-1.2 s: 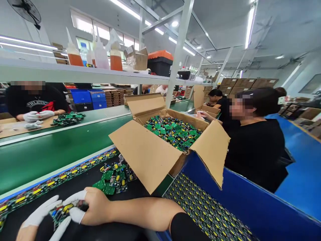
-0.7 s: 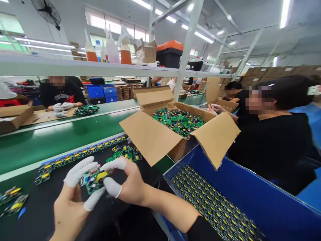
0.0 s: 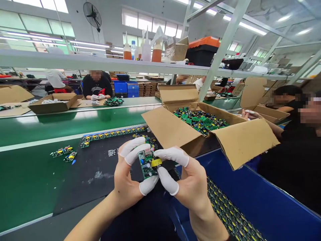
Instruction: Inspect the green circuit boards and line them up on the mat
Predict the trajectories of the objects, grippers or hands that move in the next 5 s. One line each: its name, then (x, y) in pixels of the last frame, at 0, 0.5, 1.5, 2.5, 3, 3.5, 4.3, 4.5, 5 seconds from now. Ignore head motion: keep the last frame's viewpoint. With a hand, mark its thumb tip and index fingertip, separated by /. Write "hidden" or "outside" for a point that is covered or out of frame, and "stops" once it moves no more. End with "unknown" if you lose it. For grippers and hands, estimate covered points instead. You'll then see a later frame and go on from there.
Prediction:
green circuit board with yellow transformer: (150, 164) (150, 150) (107, 156) (101, 165) hidden hidden (112, 138) (114, 138) (104, 158)
left hand: (155, 171)/(147, 148) (152, 157)/(148, 138) (110, 157)/(103, 149) (103, 165)/(95, 160) unknown
right hand: (159, 166)/(155, 155) (156, 153)/(154, 145) (119, 152)/(116, 147) (123, 150)/(122, 149) (122, 160)/(123, 158) (130, 164)/(128, 162) (133, 161)/(128, 160) stops

